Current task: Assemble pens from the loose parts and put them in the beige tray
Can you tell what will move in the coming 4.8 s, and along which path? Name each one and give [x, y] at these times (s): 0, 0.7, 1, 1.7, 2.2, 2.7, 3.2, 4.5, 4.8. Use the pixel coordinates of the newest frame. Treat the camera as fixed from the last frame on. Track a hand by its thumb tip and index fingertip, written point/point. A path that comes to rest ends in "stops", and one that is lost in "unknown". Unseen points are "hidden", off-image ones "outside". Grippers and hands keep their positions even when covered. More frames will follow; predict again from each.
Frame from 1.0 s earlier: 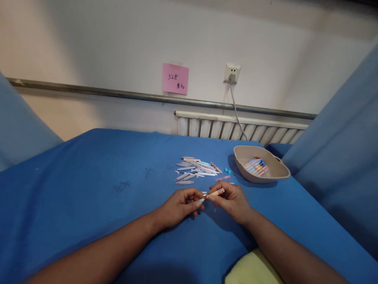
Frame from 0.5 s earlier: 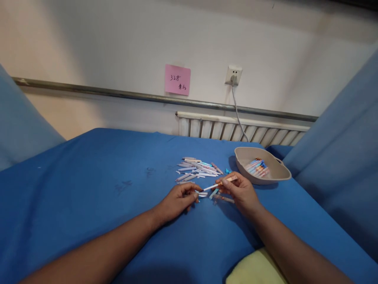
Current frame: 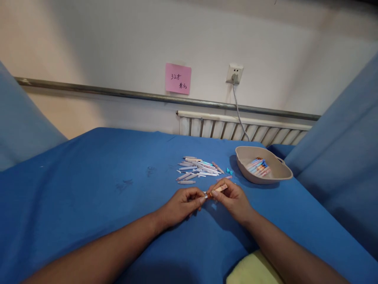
peach pen body: [220, 189] [219, 190] [223, 186] [210, 200] [215, 199] [215, 200] [214, 202] [216, 204] [212, 207]
light blue pen barrel: [202, 198] [203, 201] [199, 191] [195, 203] [198, 203] [199, 204] stops
left hand: [207, 199]/[204, 204] [207, 203]/[208, 207] [202, 193]/[200, 200] [202, 206]/[206, 204] [204, 205]/[207, 198] [205, 207]/[208, 199] [207, 210]/[207, 199] [205, 209]/[205, 196] [206, 213]/[208, 196]
right hand: [214, 191]/[215, 192] [212, 193]/[214, 197] [215, 190]/[218, 192] [211, 203]/[204, 200] [213, 203]/[209, 204] [211, 204]/[209, 207] [209, 205]/[210, 209] [208, 206]/[211, 209] [208, 204]/[214, 213]

